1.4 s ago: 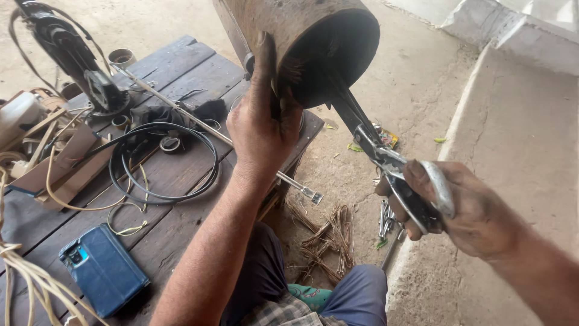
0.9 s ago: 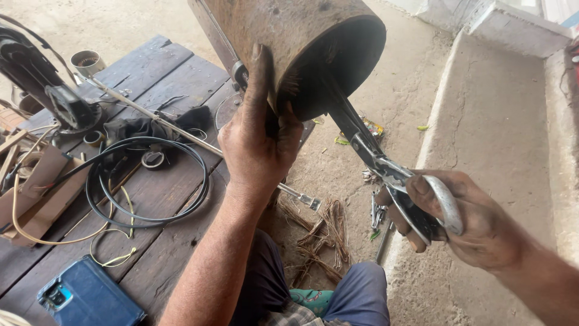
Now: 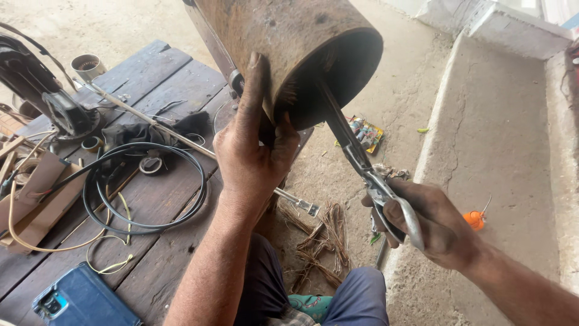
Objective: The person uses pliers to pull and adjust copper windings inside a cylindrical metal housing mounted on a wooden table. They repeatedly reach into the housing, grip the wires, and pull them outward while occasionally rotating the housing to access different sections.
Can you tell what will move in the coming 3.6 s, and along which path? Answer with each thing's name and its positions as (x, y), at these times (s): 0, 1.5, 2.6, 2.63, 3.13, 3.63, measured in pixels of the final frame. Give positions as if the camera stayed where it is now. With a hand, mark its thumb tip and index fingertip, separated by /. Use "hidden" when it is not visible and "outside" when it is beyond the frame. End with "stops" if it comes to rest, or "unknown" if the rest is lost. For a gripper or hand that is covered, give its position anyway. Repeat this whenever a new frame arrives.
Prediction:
long metal shears: (364, 168) (324, 114) (324, 127) (324, 125) (326, 132) (321, 123)
rusty cylindrical metal housing: (291, 50) (278, 35) stops
left hand: (283, 113)/(250, 69) (350, 146)/(349, 140) (364, 167)/(351, 179) (363, 167)/(350, 178) (369, 172)/(353, 183) (366, 156)/(355, 157)
right hand: (395, 202)/(367, 207) (316, 128)/(332, 164) (327, 155)/(341, 177) (327, 153)/(342, 178) (324, 162)/(340, 185) (319, 152)/(336, 172)

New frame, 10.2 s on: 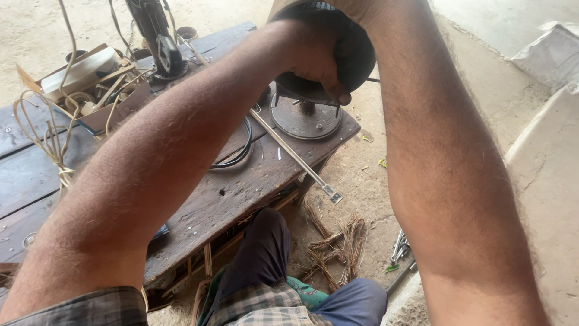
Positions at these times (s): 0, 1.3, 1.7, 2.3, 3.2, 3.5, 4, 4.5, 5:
long metal shears: hidden hidden hidden (387, 240) (410, 154) (410, 148) (404, 139) (408, 143) (403, 136)
rusty cylindrical metal housing: (324, 45) (341, 28) (344, 36) (340, 33) (359, 23) stops
left hand: (337, 106)/(332, 54) (365, 99)/(354, 45) (337, 171)/(324, 141) (317, 87)/(269, 37) (386, 148)/(387, 146) (393, 141)/(397, 143) (380, 145)/(387, 151) (395, 159)/(399, 151) (374, 98)/(340, 83)

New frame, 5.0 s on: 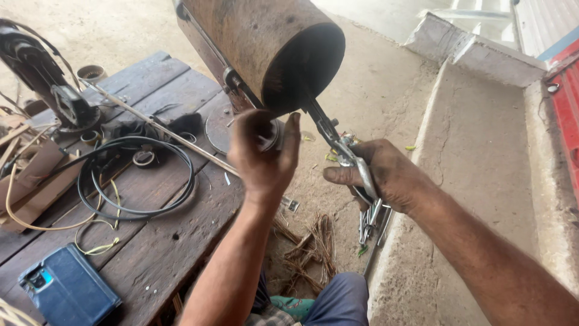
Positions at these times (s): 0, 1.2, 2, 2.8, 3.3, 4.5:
long metal shears: (331, 136) (335, 151) (335, 150) (326, 138) (303, 95) (323, 122)
left hand: (297, 108)/(263, 101) (289, 172)/(289, 163) (325, 136)/(325, 135) (302, 139)/(332, 148) (300, 126)/(339, 127) (306, 138)/(320, 134)
right hand: (332, 173)/(344, 181) (354, 173)/(344, 194) (363, 163)/(345, 189) (342, 157)/(341, 183) (310, 109)/(325, 143) (333, 166)/(349, 160)

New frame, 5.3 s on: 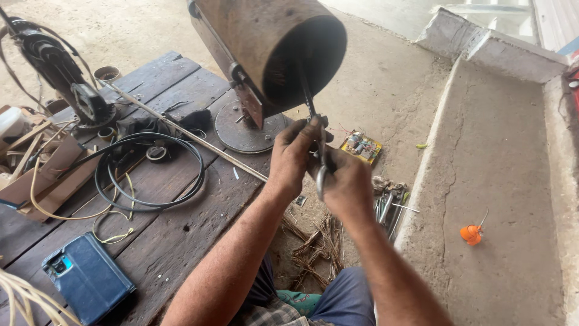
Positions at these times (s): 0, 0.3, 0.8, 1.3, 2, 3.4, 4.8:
long metal shears: (317, 125) (323, 133) (348, 140) (335, 127) (317, 100) (313, 101) outside
rusty cylindrical metal housing: (274, 41) (274, 41) (274, 41) (274, 41) (274, 41) (274, 41) (247, 38)
left hand: (312, 123)/(322, 128) (288, 111)/(284, 113) (324, 110)/(328, 124) (314, 100)/(329, 115) (311, 134)/(337, 128) (337, 117)/(349, 129) (277, 71)/(277, 44)
right hand: (311, 160)/(314, 167) (317, 171)/(328, 182) (350, 177)/(368, 193) (335, 159)/(350, 176) (329, 121)/(341, 152) (320, 130)/(334, 142) outside

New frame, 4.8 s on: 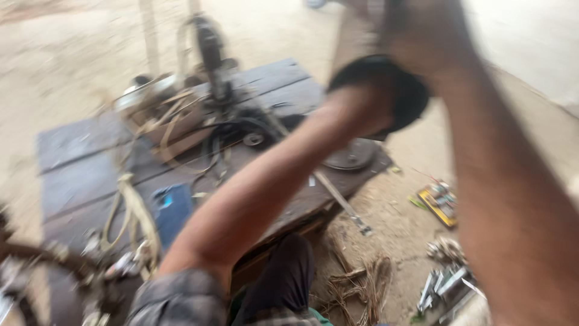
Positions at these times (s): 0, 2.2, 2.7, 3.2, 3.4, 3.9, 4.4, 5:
long metal shears: (391, 18) hidden hidden hidden (565, 121) (448, 232) (450, 190) (445, 178)
rusty cylindrical metal housing: (378, 63) (368, 75) (380, 68) (378, 75) (376, 79) (408, 80) stops
left hand: (396, 101)/(406, 75) (379, 110)/(383, 93) (394, 109)/(397, 90) (364, 147)/(362, 117) (330, 123)/(306, 74) (384, 154)/(368, 94) (397, 204)/(394, 167) (421, 258)/(428, 242)

